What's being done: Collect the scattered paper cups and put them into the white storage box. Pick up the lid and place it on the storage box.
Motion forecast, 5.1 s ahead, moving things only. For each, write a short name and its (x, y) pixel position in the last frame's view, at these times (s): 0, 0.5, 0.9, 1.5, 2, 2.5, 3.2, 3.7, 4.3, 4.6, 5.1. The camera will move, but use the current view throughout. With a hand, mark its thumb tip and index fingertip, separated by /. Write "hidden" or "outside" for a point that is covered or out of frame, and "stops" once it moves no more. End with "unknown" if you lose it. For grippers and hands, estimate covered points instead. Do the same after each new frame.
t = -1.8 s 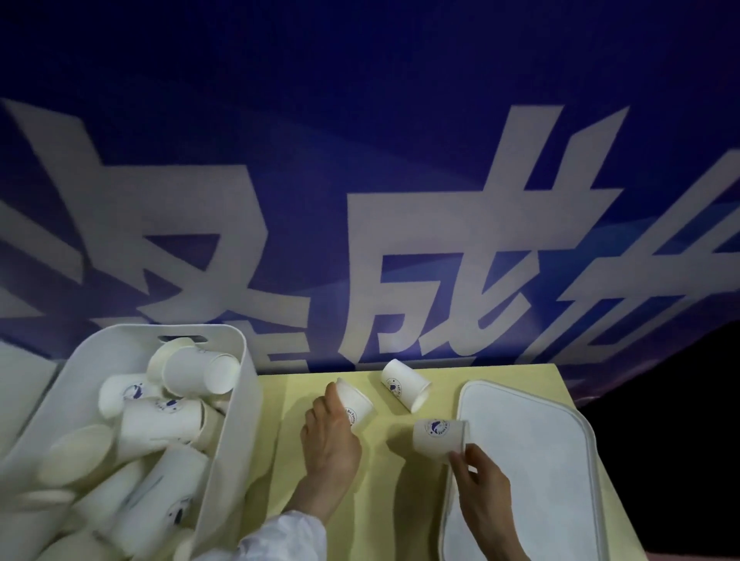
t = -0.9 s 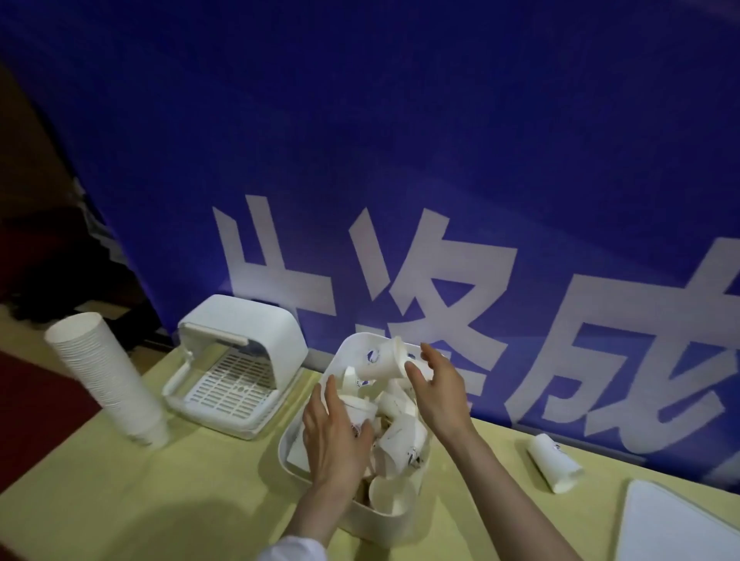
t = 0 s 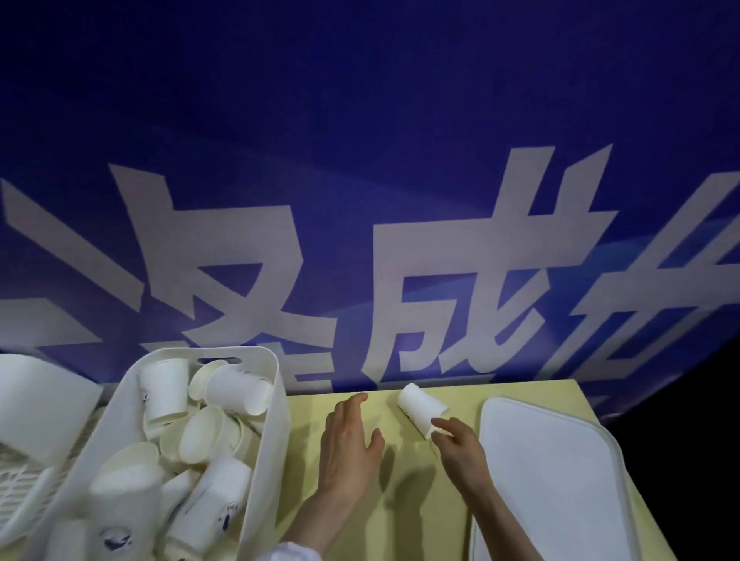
white paper cup with blue logo: (423, 411) (424, 403) (303, 383) (173, 418) (173, 418) (173, 418) (173, 418) hidden hidden hidden hidden
white storage box lid: (555, 486) (555, 486) (555, 486) (555, 486) (555, 486) (570, 523) (483, 435) (203, 465) (171, 476) (182, 473) (187, 472)
left hand: (376, 423)/(366, 388) (367, 430)/(362, 396) (227, 466)/(217, 421) (264, 499)/(276, 464) outside/(478, 521) outside/(487, 552) (408, 478)/(385, 452) (59, 527)/(75, 520) (41, 512)/(32, 465) (81, 450)/(100, 426) (78, 460)/(106, 413)
right hand: (435, 434)/(431, 423) (421, 426)/(415, 409) (297, 420)/(280, 401) (328, 477)/(323, 448) outside/(577, 554) outside/(539, 552) outside (262, 554)/(297, 512) (185, 525)/(254, 462) (190, 468)/(249, 407) (186, 465)/(245, 411)

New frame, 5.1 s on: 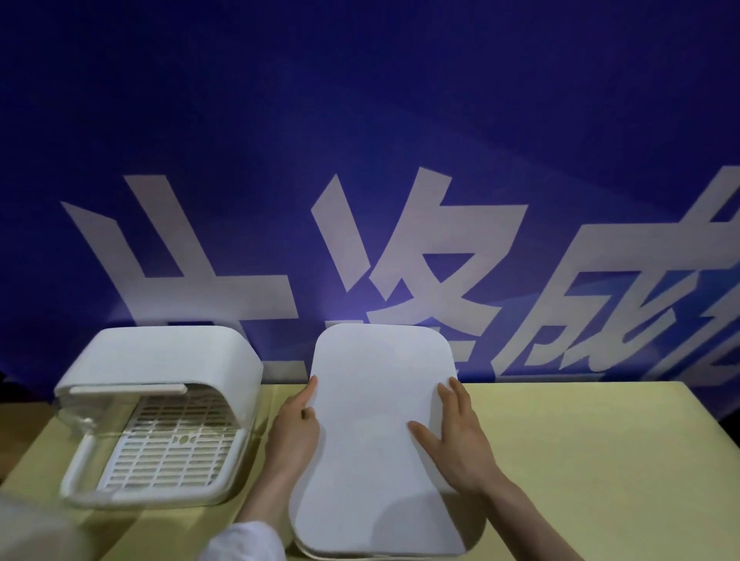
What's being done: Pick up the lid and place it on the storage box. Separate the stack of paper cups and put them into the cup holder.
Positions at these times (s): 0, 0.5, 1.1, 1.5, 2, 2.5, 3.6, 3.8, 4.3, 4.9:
white storage box lid: (382, 434) (384, 435) (384, 435) (382, 432) (380, 419) (383, 396) stops
stack of white paper cups: (37, 534) (37, 534) (37, 534) (37, 534) (37, 534) (37, 534) outside outside (32, 510) (34, 468)
short stack of white paper cups: hidden hidden hidden hidden hidden hidden hidden outside outside (96, 410)
left hand: (304, 414)/(315, 377) (319, 372)/(320, 350) (317, 371)/(313, 347) (318, 374)/(317, 352) (337, 462)/(330, 425) (336, 475)/(329, 433) outside outside outside outside
right hand: (410, 419)/(441, 380) (419, 375)/(446, 347) (434, 349)/(439, 334) (432, 353)/(438, 340) (436, 447)/(441, 447) (433, 494)/(442, 437) outside outside outside/(0, 432) (80, 429)/(108, 417)

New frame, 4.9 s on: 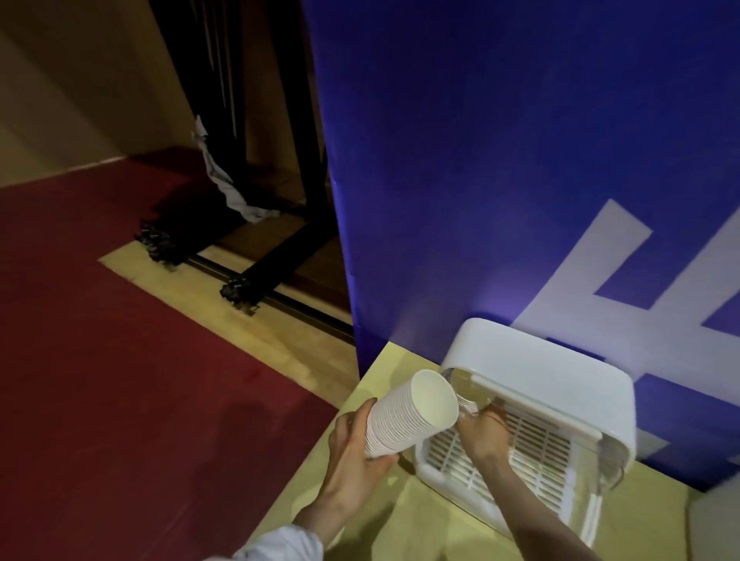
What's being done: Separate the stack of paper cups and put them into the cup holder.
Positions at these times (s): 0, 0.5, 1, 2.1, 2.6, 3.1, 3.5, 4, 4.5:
stack of white paper cups: (399, 421) (413, 451) (404, 439) (425, 459) (409, 449) (408, 445) (419, 455) (391, 473) (382, 474)
short stack of white paper cups: hidden hidden (540, 475) (513, 419) stops
short stack of white paper cups: hidden hidden hidden hidden (561, 481) (567, 442) stops
short stack of white paper cups: hidden hidden hidden hidden hidden hidden hidden (428, 447) (455, 430)
left hand: (393, 457)/(376, 399) (408, 477)/(386, 408) (413, 466)/(390, 405) (424, 482)/(409, 423) (424, 473)/(397, 412) (417, 474)/(394, 412) (415, 480)/(400, 421) (410, 489)/(387, 434) (398, 515)/(371, 451)
right hand: (447, 409)/(462, 406) (412, 453)/(452, 419) (511, 492)/(577, 469) (405, 471)/(451, 432) (527, 493)/(581, 472) (542, 424)/(590, 437) (422, 476)/(461, 437) (412, 463)/(449, 427) (433, 454)/(468, 421)

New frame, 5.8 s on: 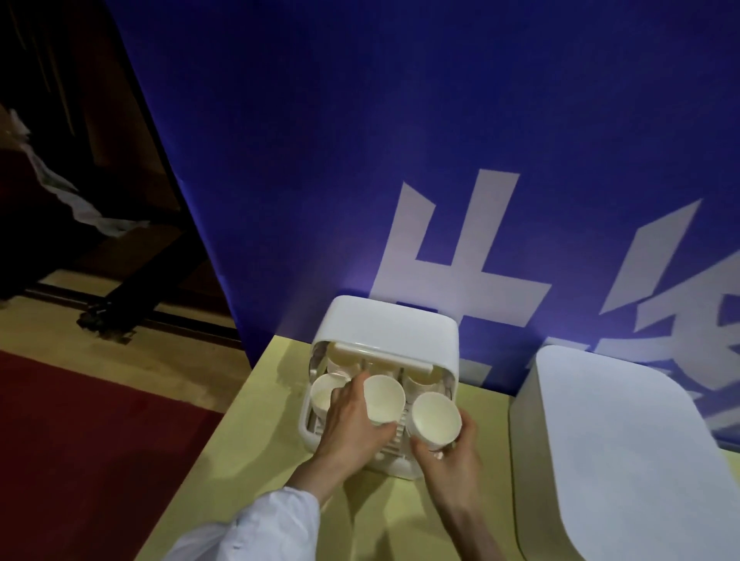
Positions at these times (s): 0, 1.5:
short stack of white paper cups: (434, 422) (413, 410)
clear cup holder cover with white handle: (383, 359) (372, 397)
left hand: (399, 421)/(371, 367) (305, 441)/(307, 411)
right hand: (407, 441)/(449, 408) (407, 432)/(404, 419)

